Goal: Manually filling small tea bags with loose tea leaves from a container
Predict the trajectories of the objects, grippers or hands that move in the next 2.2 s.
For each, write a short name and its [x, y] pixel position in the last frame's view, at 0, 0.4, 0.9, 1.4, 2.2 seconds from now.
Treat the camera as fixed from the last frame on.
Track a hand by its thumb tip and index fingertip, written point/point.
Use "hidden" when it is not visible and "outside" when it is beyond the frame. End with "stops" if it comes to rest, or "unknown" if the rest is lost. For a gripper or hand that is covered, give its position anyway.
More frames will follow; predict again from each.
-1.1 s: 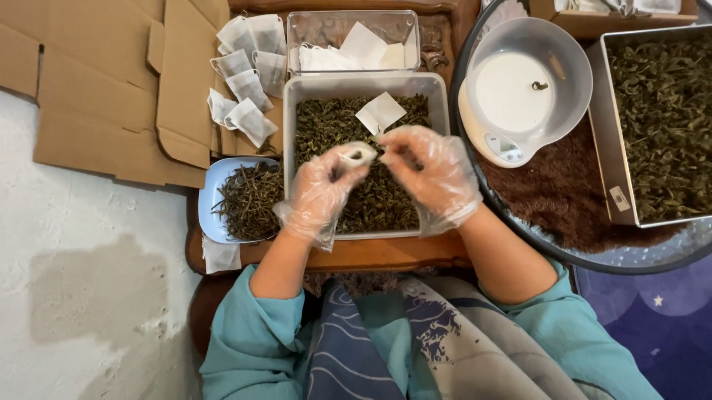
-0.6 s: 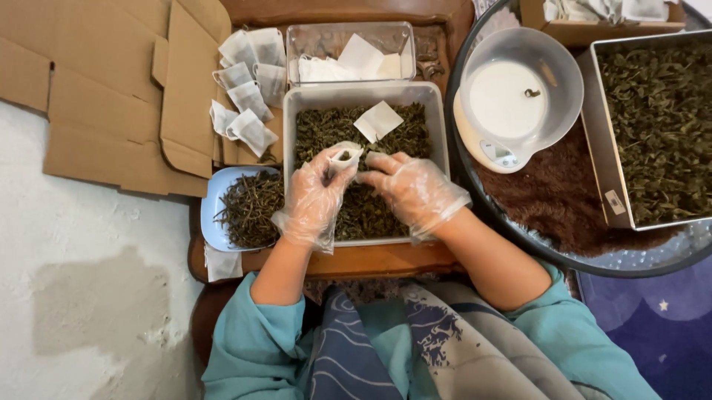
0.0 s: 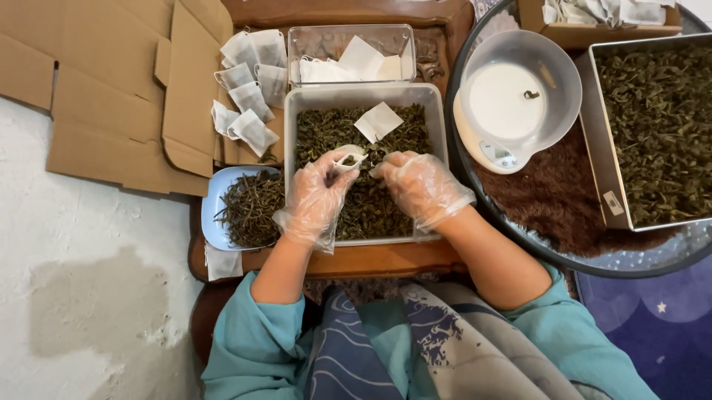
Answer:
small white tea bag: [348, 161] [348, 163] [352, 166] [353, 167] [364, 174]
left hand: [359, 172]/[353, 157] [358, 172]/[354, 156] [363, 172]/[358, 156] [364, 174]/[363, 159] [371, 186]/[373, 168]
right hand: [385, 178]/[384, 179] [384, 174]/[381, 173] [381, 166]/[377, 161] [385, 163]/[382, 162] [381, 164]/[384, 162]

